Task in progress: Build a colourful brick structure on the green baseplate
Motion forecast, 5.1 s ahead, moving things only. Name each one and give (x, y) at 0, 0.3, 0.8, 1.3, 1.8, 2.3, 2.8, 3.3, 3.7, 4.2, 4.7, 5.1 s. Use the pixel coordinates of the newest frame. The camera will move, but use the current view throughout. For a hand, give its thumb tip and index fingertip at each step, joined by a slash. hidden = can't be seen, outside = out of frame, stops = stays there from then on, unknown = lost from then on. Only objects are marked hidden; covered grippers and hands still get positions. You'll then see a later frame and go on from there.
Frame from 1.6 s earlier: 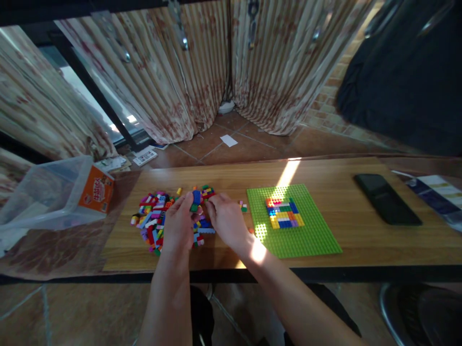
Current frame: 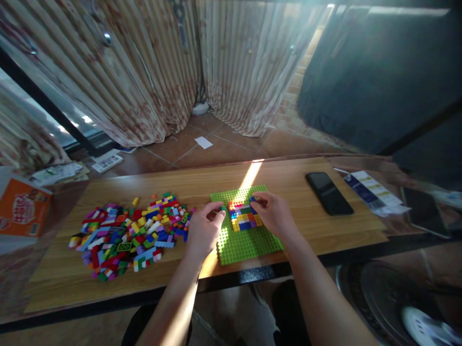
small green brick: (220, 209) (223, 211) (227, 210) (227, 211) (227, 211) (227, 211) hidden hidden hidden hidden (225, 195) (230, 203)
left hand: (224, 212)/(224, 205) (225, 211)/(225, 205) (228, 213)/(229, 207) (230, 214)/(231, 208) (230, 214)/(232, 208) (231, 214)/(233, 207) (225, 212)/(232, 199) (244, 213)/(256, 204) (242, 213)/(256, 203) (243, 216)/(253, 204) (229, 198)/(230, 189) (235, 202)/(232, 205)
right hand: (253, 203)/(250, 197) (250, 205)/(250, 198) (252, 206)/(251, 200) (247, 208)/(248, 200) (248, 209)/(249, 203) (247, 209)/(249, 202) (248, 210)/(248, 202) (255, 209)/(251, 196) (257, 205)/(253, 196) (255, 206)/(252, 202) (264, 192)/(261, 191) (246, 211)/(244, 204)

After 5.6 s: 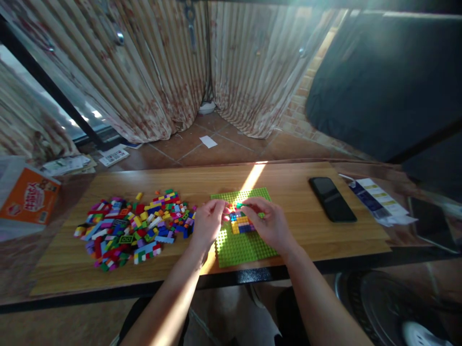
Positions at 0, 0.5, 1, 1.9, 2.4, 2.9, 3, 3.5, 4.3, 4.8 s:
small green brick: (239, 207) (237, 213) (233, 216) (233, 215) (232, 215) (232, 213) (231, 215) stops
left hand: (226, 201)/(230, 207) (236, 221)/(237, 212) (231, 222)/(229, 221) (235, 224)/(230, 226) (229, 219)/(230, 227) (227, 219)/(230, 228) (227, 219)/(229, 229) (205, 206)/(207, 212) (149, 208)/(156, 204) (146, 213)/(154, 209)
right hand: (244, 209)/(241, 208) (242, 208)/(242, 217) (242, 210)/(240, 214) (237, 216)/(236, 218) (236, 215)/(235, 218) (235, 215)/(234, 219) (235, 215)/(234, 219) (261, 191)/(261, 193) (203, 226)/(199, 222) (196, 219)/(194, 218)

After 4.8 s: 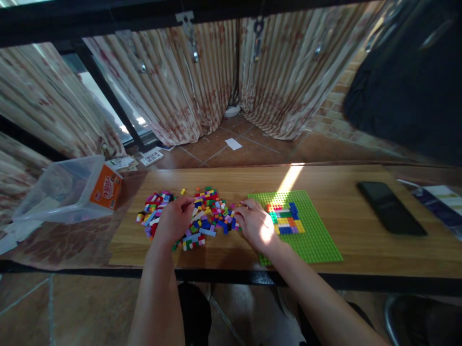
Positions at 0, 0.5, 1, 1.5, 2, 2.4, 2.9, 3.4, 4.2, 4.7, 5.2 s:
small orange brick: hidden (280, 204) (293, 208) (291, 208) (291, 209) (288, 207) hidden hidden (286, 209) hidden hidden
left hand: (194, 205)/(198, 203) (210, 202)/(215, 198) (238, 203)/(242, 202) (247, 207)/(251, 207) (245, 207)/(249, 206) (243, 206)/(247, 206) (230, 202)/(234, 201) (204, 199)/(208, 197) (228, 201)/(229, 196) (259, 216)/(258, 208) (232, 209)/(235, 208)
right hand: (236, 215)/(233, 214) (278, 206)/(274, 206) (296, 208)/(290, 208) (292, 211)/(288, 210) (292, 209)/(290, 205) (287, 203)/(287, 200) (286, 204)/(285, 205) (286, 204)/(286, 205) (297, 197)/(292, 199) (288, 201)/(285, 200) (286, 204)/(284, 202)

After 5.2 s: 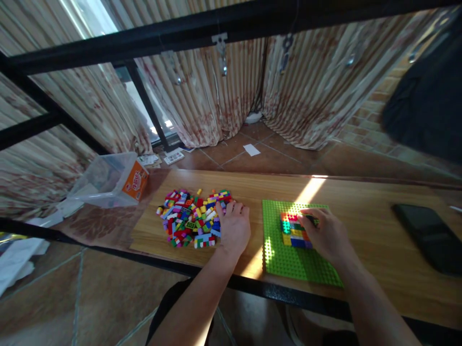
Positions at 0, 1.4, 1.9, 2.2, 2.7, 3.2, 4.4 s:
multicoloured chunk of joined bricks: hidden hidden hidden hidden (217, 193) (257, 204) (256, 206)
left hand: (244, 214)/(248, 213) (211, 196)/(212, 192) (212, 198)/(214, 193) (213, 197)/(213, 194) (228, 193)/(229, 187) (260, 201)/(258, 199) (262, 209)/(261, 209)
right hand: (302, 215)/(300, 213) (303, 214)/(300, 214) (302, 214)/(299, 214) (302, 214)/(299, 215) (290, 209)/(284, 207) (262, 210)/(258, 212) (266, 205)/(261, 213)

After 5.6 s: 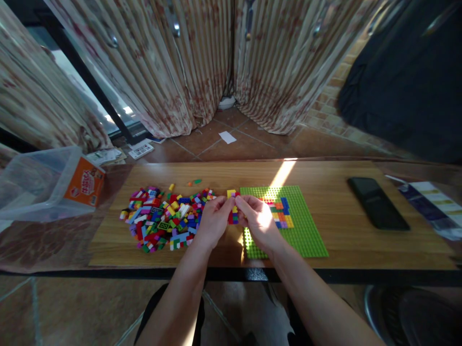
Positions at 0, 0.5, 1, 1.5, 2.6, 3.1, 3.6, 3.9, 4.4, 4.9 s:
multicoloured chunk of joined bricks: (233, 207) (233, 209) (233, 214) (232, 214) (224, 196) (221, 196) (210, 194) (210, 192) (198, 196) hidden
red and purple brick piece: hidden hidden hidden hidden hidden hidden (229, 214) (226, 203) (230, 202) hidden
left hand: (237, 198)/(231, 211) (237, 200)/(233, 213) (237, 204)/(228, 219) (238, 202)/(236, 213) (227, 197)/(232, 211) (222, 195)/(230, 206) (210, 191)/(220, 199) (211, 192)/(219, 201) (200, 196)/(200, 209) (201, 205)/(200, 203)
right hand: (237, 197)/(238, 206) (239, 198)/(240, 206) (235, 196)/(236, 210) (236, 197)/(238, 209) (232, 198)/(229, 209) (233, 197)/(229, 208) (230, 196)/(225, 209) (221, 204)/(222, 216) (230, 193)/(232, 198) (225, 190)/(221, 190)

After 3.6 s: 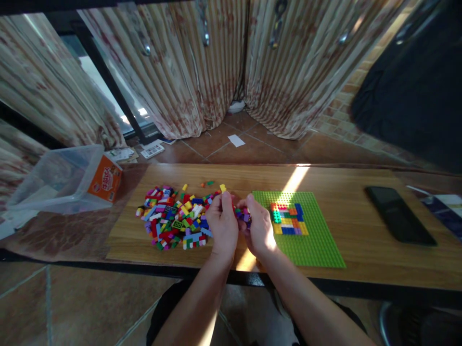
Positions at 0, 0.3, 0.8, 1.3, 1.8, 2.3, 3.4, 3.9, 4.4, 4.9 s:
multicoloured chunk of joined bricks: (225, 195) (225, 194) (212, 197) hidden hidden hidden hidden hidden hidden hidden
red and purple brick piece: (244, 216) (241, 205) (243, 205) hidden hidden hidden hidden hidden hidden hidden
left hand: (226, 193)/(235, 201) (226, 193)/(233, 203) (215, 197)/(213, 210) (214, 206)/(213, 204) (212, 201)/(214, 199) (146, 196)/(146, 191) (161, 192)/(165, 182) (172, 197)/(177, 189) (169, 211)/(181, 200) (173, 214)/(184, 201)
right hand: (246, 199)/(240, 211) (236, 206)/(236, 217) (245, 195)/(245, 201) (238, 192)/(233, 191) (221, 200)/(214, 197) (235, 199)/(230, 197) (230, 202)/(226, 199) stops

